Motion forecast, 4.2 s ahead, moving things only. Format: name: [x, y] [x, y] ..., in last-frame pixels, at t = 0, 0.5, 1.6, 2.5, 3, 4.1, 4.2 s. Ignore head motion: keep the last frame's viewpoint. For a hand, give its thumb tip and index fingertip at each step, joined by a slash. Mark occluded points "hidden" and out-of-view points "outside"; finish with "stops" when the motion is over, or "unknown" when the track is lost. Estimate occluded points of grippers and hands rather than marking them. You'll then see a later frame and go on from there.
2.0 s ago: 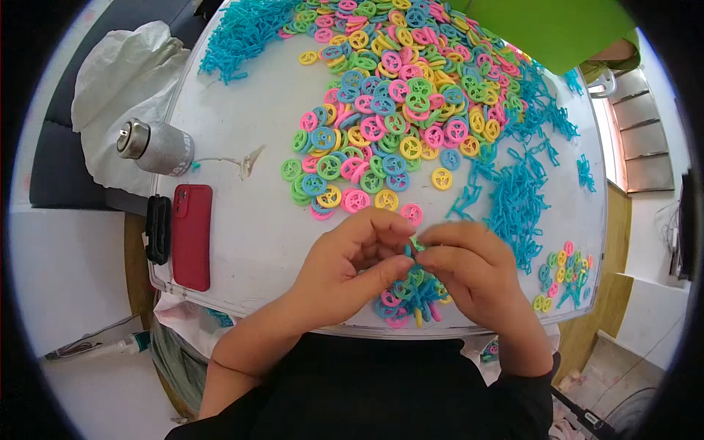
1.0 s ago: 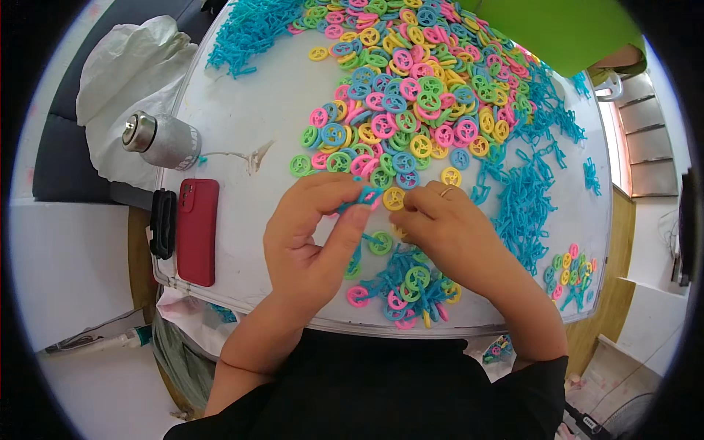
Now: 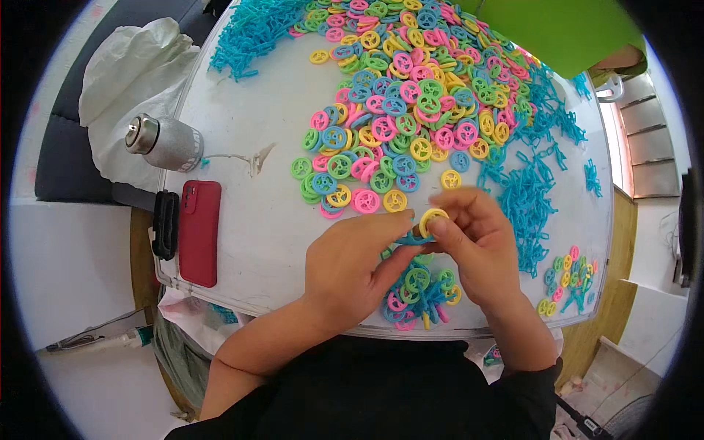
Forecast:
blue plastic bike frame: [409, 239] [400, 244] [377, 215] [408, 232] [420, 245] [430, 259] [430, 261]
yellow plastic wheel: [433, 222] [432, 237] [405, 227] [429, 249] hidden hidden hidden
yellow plastic wheel: [395, 201] [395, 201] hidden [435, 227] [433, 236] [444, 258] [443, 260]
left hand: [409, 248]/[408, 220] [409, 257]/[400, 218] [372, 219]/[378, 193] [405, 240]/[409, 219] [407, 251]/[412, 239] [411, 261]/[413, 248] [413, 265]/[415, 253]
right hand: [437, 217]/[431, 205] [436, 250]/[430, 220] [411, 228]/[406, 211] [436, 219]/[433, 218] [439, 230]/[425, 221] [438, 268]/[432, 227] [441, 268]/[427, 232]

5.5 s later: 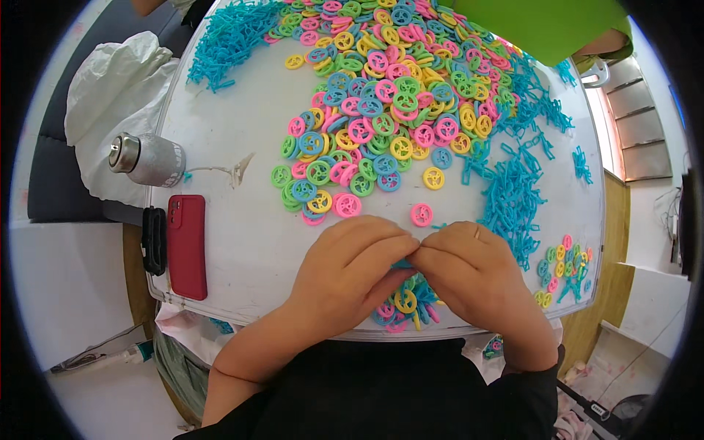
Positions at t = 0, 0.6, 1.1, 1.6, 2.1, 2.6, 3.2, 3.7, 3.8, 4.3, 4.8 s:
blue plastic bike frame: [403, 264] [371, 234] [373, 237] [397, 236] [384, 242] [384, 246] [403, 254] [413, 235] [406, 241] [382, 229] [395, 237]
yellow plastic wheel: [433, 178] [430, 177] [437, 223] [419, 232] [412, 233] [412, 236] [424, 248] [427, 224] [419, 225] [409, 233] [411, 253]
yellow plastic wheel: hidden hidden [416, 150] [416, 150] [416, 150] [416, 150] [416, 150] [416, 150] [416, 150] [412, 166] [416, 231]
left hand: [404, 274]/[413, 245] [378, 242]/[379, 222] [382, 243]/[385, 219] [390, 254]/[392, 236] [395, 252]/[390, 219] [396, 254]/[384, 216] [404, 269]/[401, 229] [395, 275]/[406, 259] [383, 255]/[390, 239] [373, 235]/[378, 213] [391, 246]/[394, 230]
right hand: [430, 265]/[422, 254] [443, 188]/[433, 168] [439, 228]/[432, 218] [420, 226]/[418, 225] [418, 225]/[412, 221] [419, 235]/[407, 216] [428, 249]/[417, 226] [440, 210]/[423, 206] [421, 196]/[410, 187] [423, 181]/[413, 162] [418, 228]/[418, 228]

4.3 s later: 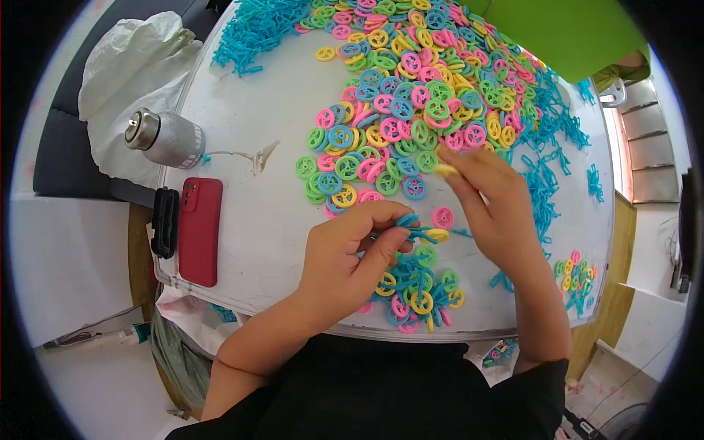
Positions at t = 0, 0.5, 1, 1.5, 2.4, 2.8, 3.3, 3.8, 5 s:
blue plastic bike frame: [410, 229] [423, 238] [423, 246] [425, 253] hidden hidden hidden hidden hidden
yellow plastic wheel: [436, 235] [437, 256] hidden hidden hidden hidden hidden hidden hidden
yellow plastic wheel: [445, 169] [446, 235] [443, 238] [446, 247] hidden hidden hidden hidden hidden
blue plastic bike frame: hidden hidden hidden hidden hidden hidden [405, 263] [428, 249] [421, 255]
left hand: [401, 234]/[407, 213] [418, 247]/[424, 231] [418, 251]/[418, 237] [415, 256]/[415, 245] [422, 269]/[422, 262] [423, 264]/[423, 247] [434, 280]/[432, 230] [416, 254]/[430, 222] [421, 268]/[426, 249]
right hand: [453, 186]/[445, 166] [447, 232]/[445, 231] [443, 245]/[440, 209] [440, 260]/[439, 218] [531, 185]/[533, 178] [560, 180]/[560, 181] [445, 270]/[447, 260] [441, 250]/[445, 243] [441, 183]/[442, 161]

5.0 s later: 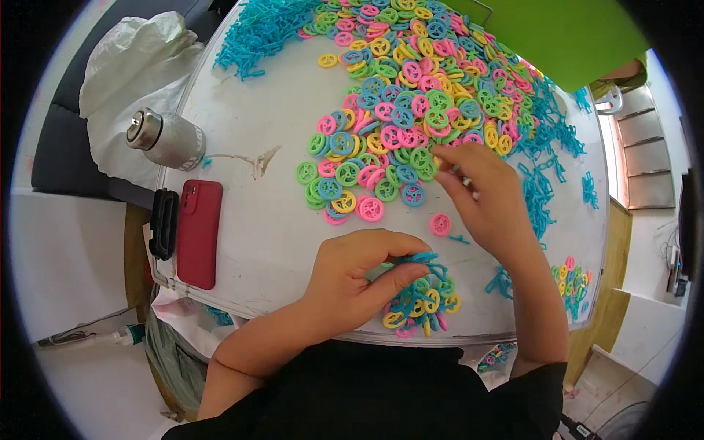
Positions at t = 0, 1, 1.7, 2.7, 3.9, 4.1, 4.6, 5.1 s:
blue plastic bike frame: [416, 260] [422, 244] [430, 254] [426, 259] [412, 246] [409, 242] [411, 236] [406, 246]
green plastic wheel: [430, 167] [440, 242] [439, 238] [439, 258] hidden hidden hidden hidden
green plastic wheel: hidden [429, 176] [429, 176] [429, 176] [430, 173] [437, 183] [438, 241] [439, 243]
left hand: [416, 272]/[421, 253] [414, 255]/[417, 238] [412, 263]/[415, 252] [408, 259]/[407, 249] [409, 262]/[417, 238] [404, 257]/[416, 233] [406, 255]/[411, 234] [408, 256]/[407, 224]
right hand: [436, 189]/[436, 168] [442, 235]/[440, 236] [439, 239]/[436, 218] [435, 277]/[422, 236] [434, 185]/[433, 163] [441, 189]/[441, 171] [437, 239]/[434, 228] [438, 244]/[436, 225]

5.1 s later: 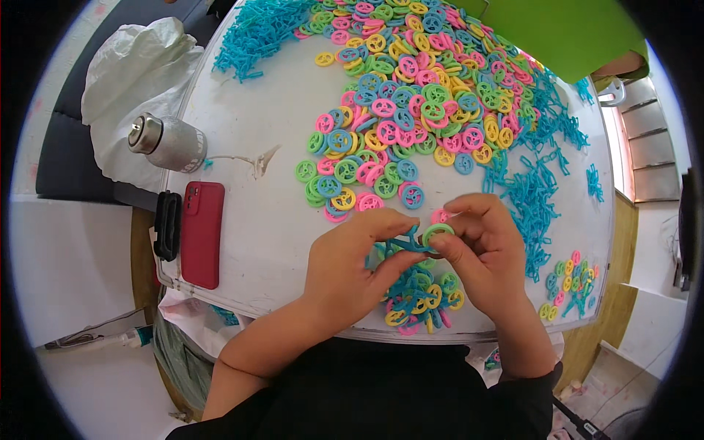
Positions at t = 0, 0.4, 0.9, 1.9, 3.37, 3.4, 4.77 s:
blue plastic bike frame: [406, 242] [410, 258] [419, 256] hidden hidden hidden hidden
green plastic wheel: [438, 239] [435, 257] [430, 258] hidden hidden hidden hidden
bunch of assembled toy bikes: [424, 298] [424, 298] [424, 298] [415, 309] [504, 354] stops
left hand: [408, 253]/[406, 220] [416, 270]/[409, 237] [419, 269]/[416, 241] [387, 329]/[431, 298] [433, 391]/[460, 373] [435, 400]/[463, 382] [471, 353]/[491, 338]
right hand: [438, 240]/[436, 220] [439, 272]/[427, 233] [442, 269]/[435, 240] [405, 334]/[418, 289] [415, 270]/[421, 260] [416, 271]/[423, 260] [406, 241]/[405, 228]

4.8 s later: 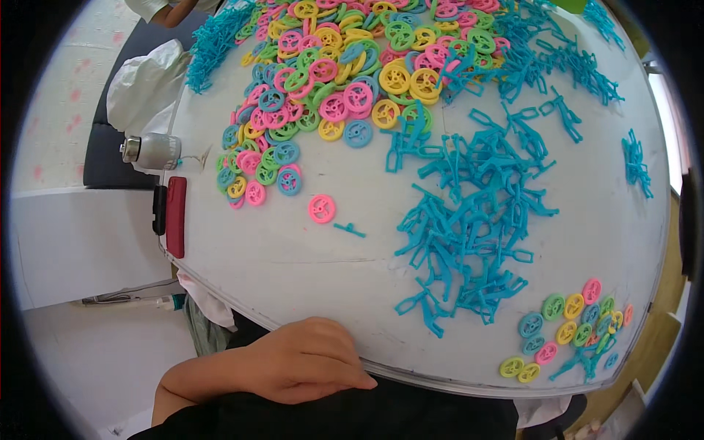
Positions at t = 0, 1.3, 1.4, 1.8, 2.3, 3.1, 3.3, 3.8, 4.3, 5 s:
small blue plastic handlebar: [350, 229] hidden hidden hidden hidden [636, 102] [636, 95] stops
left hand: [348, 384]/[374, 379] [332, 280]/[340, 279] [326, 315]/[331, 313] [316, 344]/[307, 317] [324, 341]/[325, 304] [270, 298]/[264, 296] [273, 295]/[267, 292] [290, 284]/[293, 272] [339, 216]/[355, 202] [342, 180]/[356, 125]
right hand: [411, 233]/[412, 218] [498, 413]/[520, 408] [485, 415]/[505, 408] [315, 371]/[301, 364] [346, 360]/[330, 343] [639, 117]/[644, 119] [652, 116]/[656, 108] [423, 158]/[405, 106] [420, 266]/[415, 239] [422, 272]/[422, 242]

